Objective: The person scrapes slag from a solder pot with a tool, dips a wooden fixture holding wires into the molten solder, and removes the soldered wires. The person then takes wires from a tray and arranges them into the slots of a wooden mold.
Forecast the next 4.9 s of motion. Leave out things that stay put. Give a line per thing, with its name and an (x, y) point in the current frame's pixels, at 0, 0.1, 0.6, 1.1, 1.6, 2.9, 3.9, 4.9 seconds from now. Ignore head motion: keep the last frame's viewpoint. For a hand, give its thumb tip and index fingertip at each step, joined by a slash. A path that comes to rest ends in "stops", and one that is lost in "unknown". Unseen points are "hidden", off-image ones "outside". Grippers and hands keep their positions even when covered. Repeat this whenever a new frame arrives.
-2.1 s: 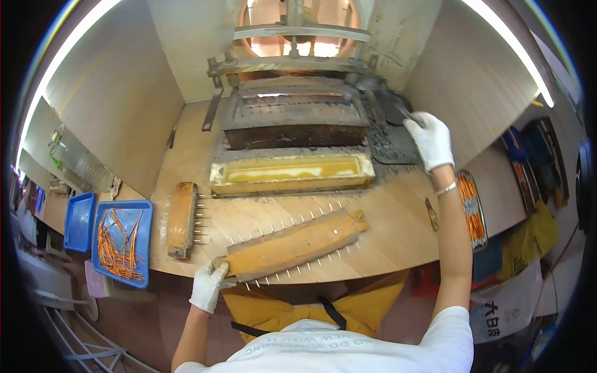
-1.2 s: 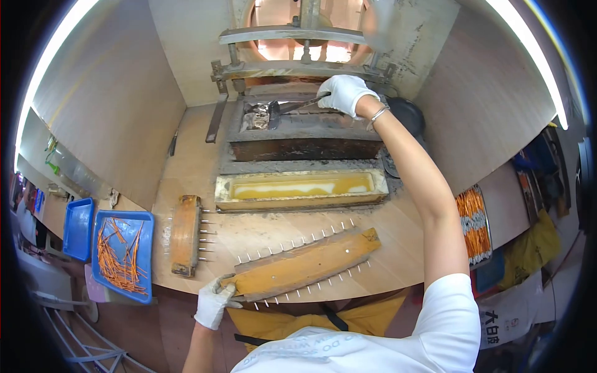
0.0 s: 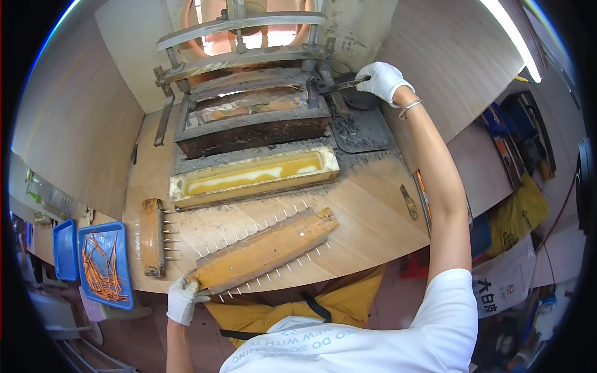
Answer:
metal slag scraper: (332, 89) (336, 84) (337, 90) (330, 77) (368, 85) hidden (381, 175) (381, 175)
long wooden wire fixture: (263, 252) (264, 252) (264, 251) (263, 251) (263, 250) (234, 208) (239, 162) (235, 96)
left hand: (195, 278)/(197, 271) (195, 278)/(198, 271) (194, 277)/(197, 271) (195, 278)/(198, 271) (196, 279)/(197, 271) (158, 220)/(158, 204) (174, 186)/(169, 163) (169, 117)/(166, 100)
right hand: (361, 87)/(361, 81) (365, 87)/(365, 80) (362, 101)/(364, 96) (351, 87)/(355, 83) (385, 112)/(392, 109) (341, 180)/(334, 176) (325, 148)/(325, 135) (317, 82)/(319, 74)

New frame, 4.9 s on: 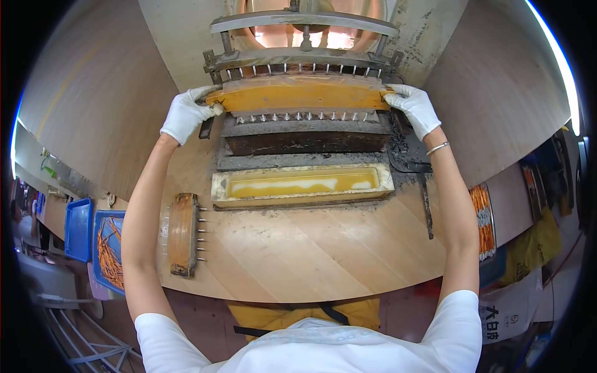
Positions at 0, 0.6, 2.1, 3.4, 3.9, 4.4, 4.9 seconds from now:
long wooden wire fixture: (298, 97) (304, 97) (307, 72) (348, 247) (359, 243) (381, 241) (381, 241)
left hand: (220, 109)/(216, 88) (220, 110)/(217, 89) (209, 87)/(206, 61) (287, 288)/(279, 262) (302, 291)/(291, 268) (175, 275)/(166, 268) (177, 284)/(166, 270)
right hand: (386, 98)/(385, 88) (385, 99)/(384, 90) (394, 87)/(396, 72) (449, 188)/(448, 189) (438, 191)/(439, 185) (318, 268)/(315, 254) (180, 277)/(181, 273)

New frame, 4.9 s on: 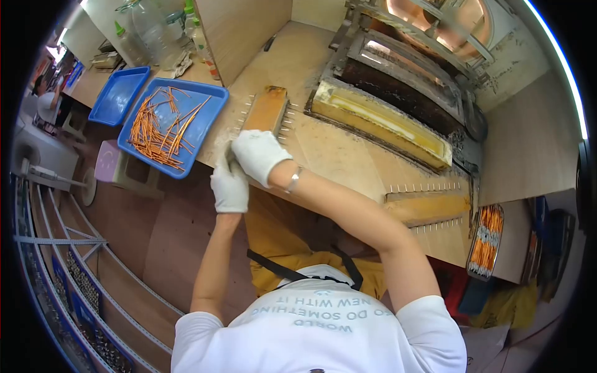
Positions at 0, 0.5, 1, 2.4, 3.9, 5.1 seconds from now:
short grooved wooden mold base: (269, 119) (309, 178) hidden hidden (327, 176) (307, 160)
short grooved wooden mold lid: (264, 114) (314, 170) hidden hidden (328, 167) (362, 133)
left hand: (235, 163)/(231, 144) (284, 157)/(284, 137) (395, 209)/(406, 189) (456, 221)/(476, 200) (273, 179)/(279, 128) (272, 174)/(274, 128)
right hand: (246, 155)/(248, 153) (360, 193)/(361, 190) (367, 268)/(365, 266) (361, 257)/(357, 256) (270, 149)/(281, 158) (375, 92)/(371, 123)

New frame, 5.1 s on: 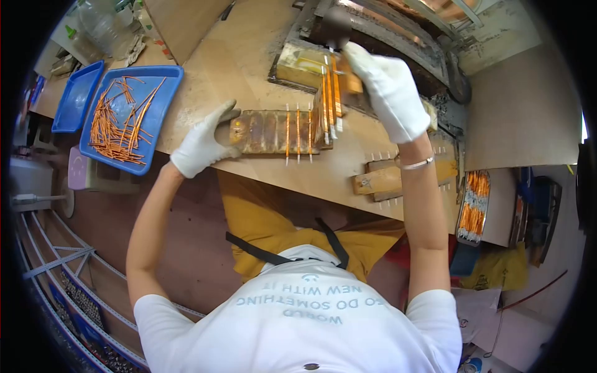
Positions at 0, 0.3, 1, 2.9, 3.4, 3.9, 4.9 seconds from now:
short grooved wooden mold lid: (334, 98) (368, 113) (336, 100) (219, 77) stops
bunch of solder-tipped copper wires: (326, 103) (369, 110) (312, 76) hidden hidden (248, 132) (254, 132)
left hand: (236, 153)/(233, 101) (302, 108)/(299, 93) (307, 26)/(314, 42) unknown
right hand: (349, 47)/(344, 85) (408, 88)/(390, 97) (353, 44)/(350, 75) unknown

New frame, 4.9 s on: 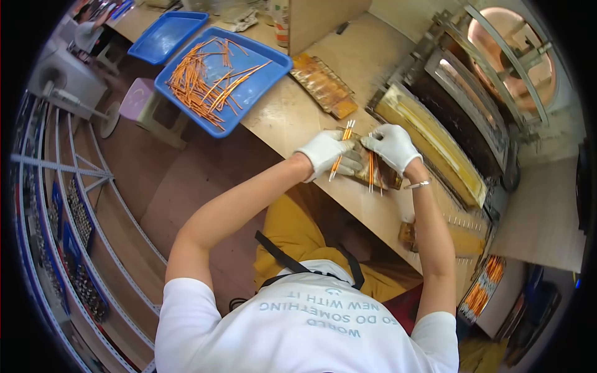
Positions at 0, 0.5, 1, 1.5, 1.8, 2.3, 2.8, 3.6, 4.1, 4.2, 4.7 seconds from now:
short grooved wooden mold base: (368, 165) (368, 165) (368, 165) (367, 153) (360, 150) stops
bunch of solder-tipped copper wires: (341, 150) (381, 143) (388, 142) (405, 148) (428, 180) (416, 219) (439, 260) (444, 275) (432, 293) (445, 293) (483, 299)
left hand: (354, 143)/(357, 144) (385, 135)/(390, 134) (377, 149)/(382, 139) (348, 172)/(360, 137) (335, 163)/(353, 129) (396, 233)/(384, 241) (427, 269)/(415, 283) (461, 243)/(442, 250) (468, 202)/(455, 208) (456, 170)/(445, 178) (414, 151)/(399, 161)
right hand: (365, 141)/(373, 146) (383, 115)/(384, 122) (379, 143)/(388, 139) (392, 150)/(389, 155) (425, 179)/(413, 175) (410, 222)/(397, 219) (435, 261)/(424, 258) (449, 276)/(430, 278) (430, 300)/(418, 304) (444, 296)/(432, 298) (483, 303)/(481, 303)

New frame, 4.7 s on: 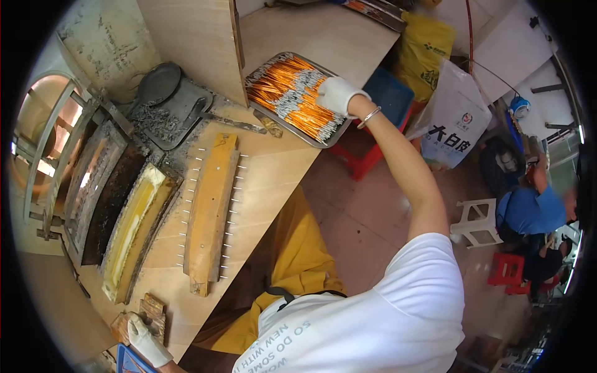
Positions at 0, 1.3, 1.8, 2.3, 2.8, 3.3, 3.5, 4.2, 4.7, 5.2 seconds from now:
short grooved wooden mold base: (153, 317) (153, 317) (153, 317) (153, 317) (153, 317) (153, 317) (153, 317) (154, 328) (162, 322) (158, 328)
left hand: (127, 314)/(140, 317) (355, 270)/(345, 276) (360, 292)/(356, 293) (349, 283)/(339, 284) (350, 289)/(345, 283) (337, 314)/(335, 308) (265, 330)/(261, 322) outside outside outside/(141, 372)
right hand: (321, 99)/(323, 98) (373, 221)/(354, 220) (384, 219)/(367, 219) (331, 234)/(338, 211) (372, 221)/(342, 218) (321, 235)/(292, 229) (296, 245)/(270, 244) (167, 338)/(137, 325) (173, 337)/(145, 324) (165, 342)/(143, 334)

